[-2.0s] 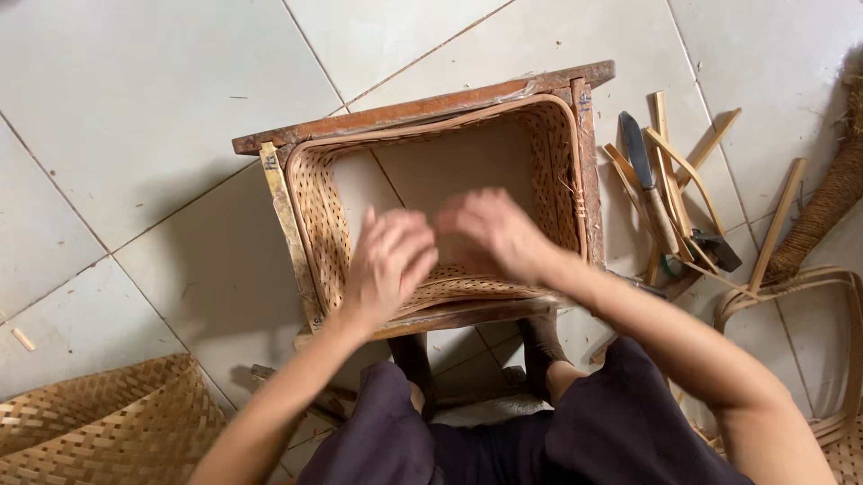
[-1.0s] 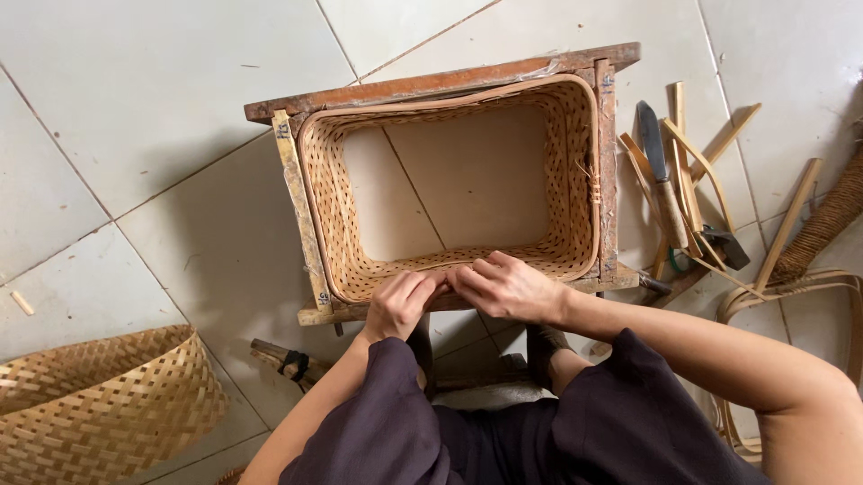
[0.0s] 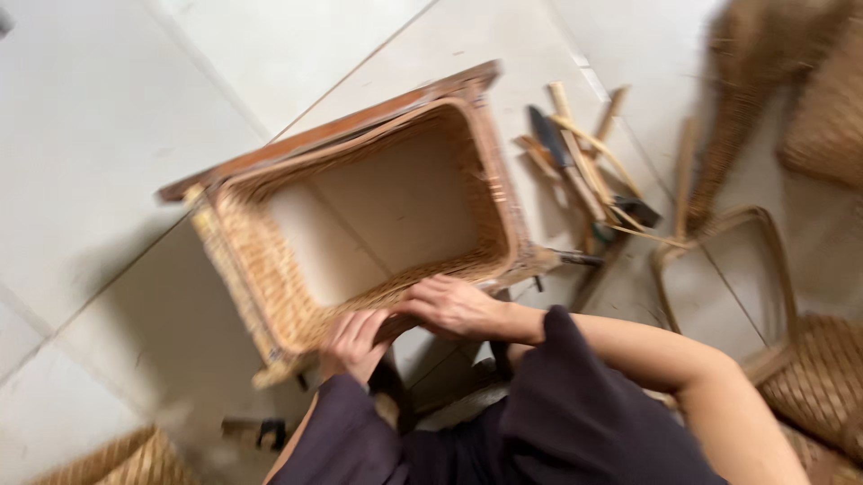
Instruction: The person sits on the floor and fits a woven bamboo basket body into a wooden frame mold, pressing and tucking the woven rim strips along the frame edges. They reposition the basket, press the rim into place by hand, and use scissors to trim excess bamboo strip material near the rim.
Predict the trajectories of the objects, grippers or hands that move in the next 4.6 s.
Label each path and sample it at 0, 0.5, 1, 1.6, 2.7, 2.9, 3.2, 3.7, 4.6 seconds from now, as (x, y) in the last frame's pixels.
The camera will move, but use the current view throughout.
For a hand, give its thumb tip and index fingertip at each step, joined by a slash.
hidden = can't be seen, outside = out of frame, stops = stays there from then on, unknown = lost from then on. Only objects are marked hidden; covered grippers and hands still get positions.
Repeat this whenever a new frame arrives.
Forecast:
wooden frame mold: (361, 226) (346, 232) (345, 231) (356, 227) (377, 213) (375, 209) (374, 208) (372, 212) (287, 150)
woven bamboo basket body: (364, 226) (346, 232) (345, 231) (356, 227) (376, 210) (375, 209) (374, 208) (372, 212) (287, 150)
left hand: (388, 333)/(380, 311) (368, 335)/(367, 309) (377, 333)/(368, 307) (385, 330)/(377, 295) (315, 357)/(308, 330) (314, 360)/(309, 331) (341, 343)/(324, 314) (402, 317)/(383, 298) (291, 273)/(280, 231)
right hand: (419, 322)/(395, 304) (405, 328)/(386, 310) (527, 214)/(530, 200) (581, 212)/(580, 206) (392, 315)/(365, 299) (390, 315)/(366, 300) (390, 311)/(366, 294) (413, 311)/(395, 292) (633, 285)/(633, 276)

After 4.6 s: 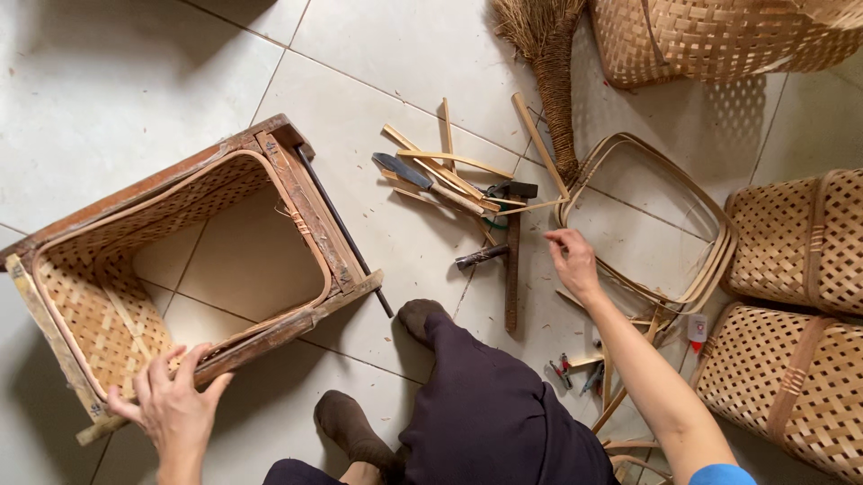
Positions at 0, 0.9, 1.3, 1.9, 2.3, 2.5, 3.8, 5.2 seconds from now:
wooden frame mold: (182, 276) (193, 254) (187, 279) (241, 302) (241, 278) (240, 272) (281, 265) (276, 307)
woven bamboo basket body: (182, 276) (193, 254) (182, 279) (241, 302) (241, 278) (238, 270) (278, 262) (277, 303)
bamboo rim hoop: (647, 222) (647, 222) (647, 222) (643, 225) (542, 126) (361, 143) (286, 240) (285, 280)
left hand: (234, 379)/(206, 347) (331, 301)/(316, 275) (285, 339)/(272, 310) (349, 345)/(337, 312) (204, 375)/(196, 353) (176, 376)/(156, 358) (300, 393)/(259, 385) (319, 416)/(288, 425)
right hand: (549, 241)/(544, 233) (528, 209)/(526, 199) (576, 234)/(581, 219) (607, 264)/(604, 243) (478, 239)/(459, 223) (373, 271)/(331, 265) (304, 345)/(299, 347) (327, 182)/(323, 167)

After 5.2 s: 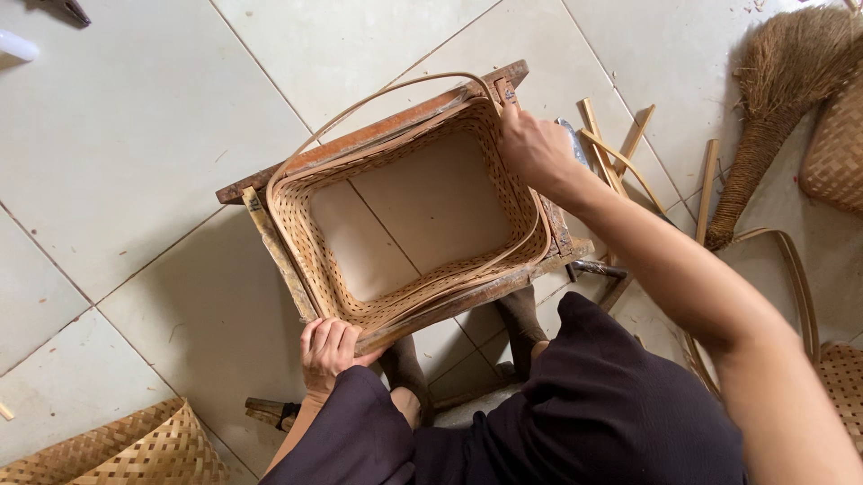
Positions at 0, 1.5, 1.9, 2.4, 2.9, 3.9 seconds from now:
wooden frame mold: (402, 222) (406, 230) (401, 242) (405, 230) (409, 227) (412, 226)
woven bamboo basket body: (405, 220) (405, 235) (401, 242) (410, 226) stops
bamboo rim hoop: (405, 199) (412, 246) (408, 247) (409, 224) stops
left hand: (385, 340)/(355, 331) (394, 318)/(369, 304) (377, 342)/(351, 329) (379, 348)/(356, 334) (385, 349)/(355, 338) (311, 262)/(295, 261)
right hand: (512, 137)/(516, 120) (506, 296)/(512, 292) (535, 319)/(532, 303) (443, 322)/(427, 300) (433, 313)/(428, 307) (391, 162)/(392, 159)

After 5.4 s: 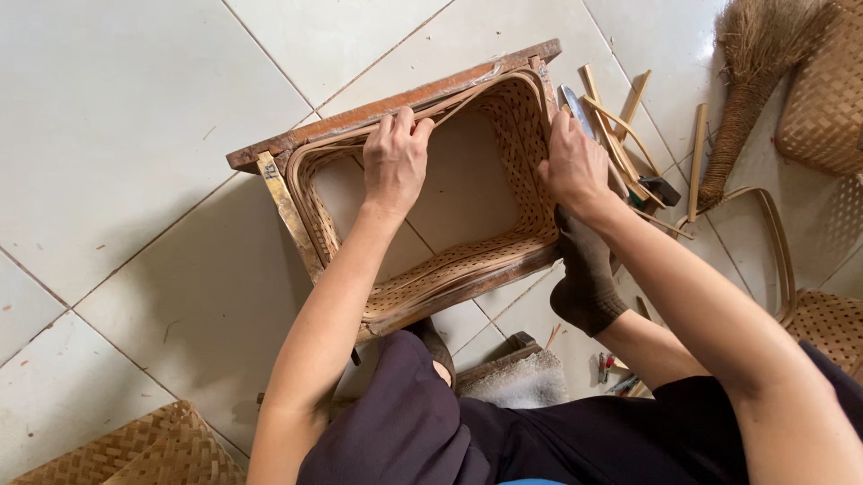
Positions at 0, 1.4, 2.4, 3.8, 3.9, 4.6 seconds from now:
wooden frame mold: (418, 199) (409, 201) (423, 203) (427, 194) (424, 192) (431, 183)
left hand: (411, 130)/(422, 122) (421, 164)/(416, 170) (426, 160)/(424, 146) (442, 150)/(396, 91) (439, 148)/(396, 97) (445, 145)/(403, 95)
right hand: (552, 160)/(563, 136) (541, 138)/(548, 131) (635, 181)/(649, 173) (559, 262)/(541, 237) (554, 261)/(546, 244) (430, 293)/(435, 283)

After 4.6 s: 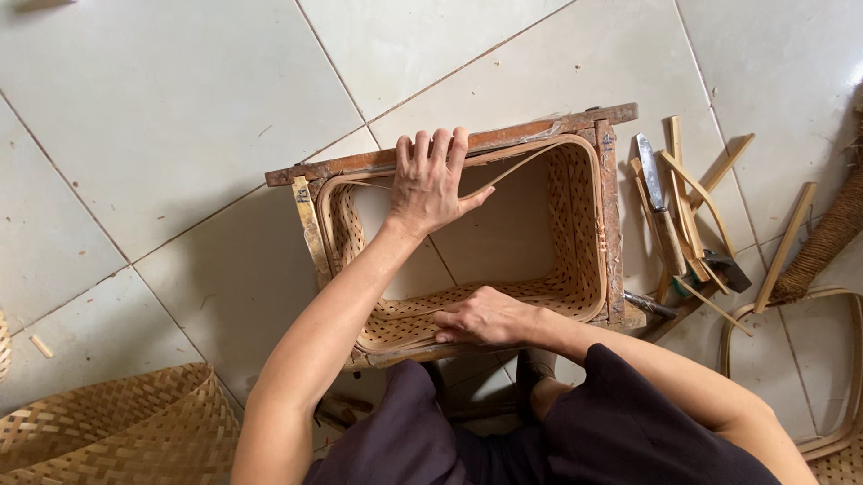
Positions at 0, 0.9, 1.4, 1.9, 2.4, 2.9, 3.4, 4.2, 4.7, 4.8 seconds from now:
woven bamboo basket body: (458, 242) (458, 244) (443, 258) (460, 248) stops
bamboo rim hoop: (458, 242) (456, 244) (433, 253) (430, 255) (447, 248) (452, 242) stops
green-handled scissors: (682, 280) (682, 280) (682, 280) (677, 285) (659, 314) (588, 185) (567, 154) (545, 155) (527, 158) (529, 158)
left hand: (491, 189)/(455, 132) (493, 174)/(454, 137) (470, 197)/(459, 153) (437, 219)/(438, 185) (449, 213)/(452, 177) (448, 214)/(457, 179) (455, 219)/(459, 184) stops
right hand: (440, 339)/(450, 326) (429, 334)/(433, 319) (522, 279)/(514, 269) (685, 293)/(693, 280) (647, 323)/(661, 316) (584, 193)/(610, 157) (568, 168)/(578, 124) (549, 169)/(560, 128) (528, 156)/(541, 128) (526, 162)/(541, 132)

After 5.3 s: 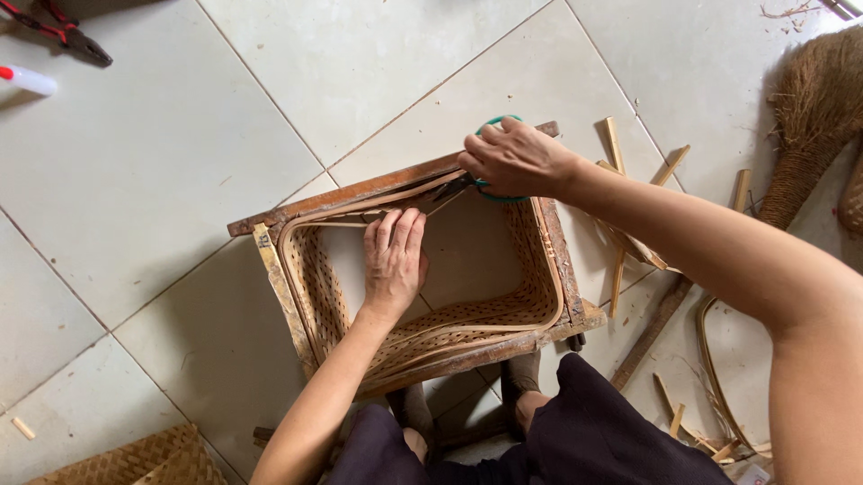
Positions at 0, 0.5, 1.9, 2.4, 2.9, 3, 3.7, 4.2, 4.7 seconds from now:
green-handled scissors: (472, 179) (468, 186) (428, 204) (437, 199) (443, 198) (443, 197) (422, 202) (425, 205) (412, 211)
left hand: (413, 246)/(418, 214) (406, 247)/(416, 214) (404, 243)/(413, 215) (409, 242)/(415, 214) (409, 249)/(413, 218) (411, 251)/(413, 219) (420, 253)/(416, 235) (417, 252)/(414, 238) (421, 252)/(412, 242)
right hand: (476, 183)/(481, 153) (469, 187)/(475, 159) (430, 212)/(430, 179) (445, 202)/(439, 174) (452, 209)/(451, 170) (451, 211)/(452, 169) (433, 213)/(434, 170) (422, 188)/(427, 179) (407, 191)/(412, 187)

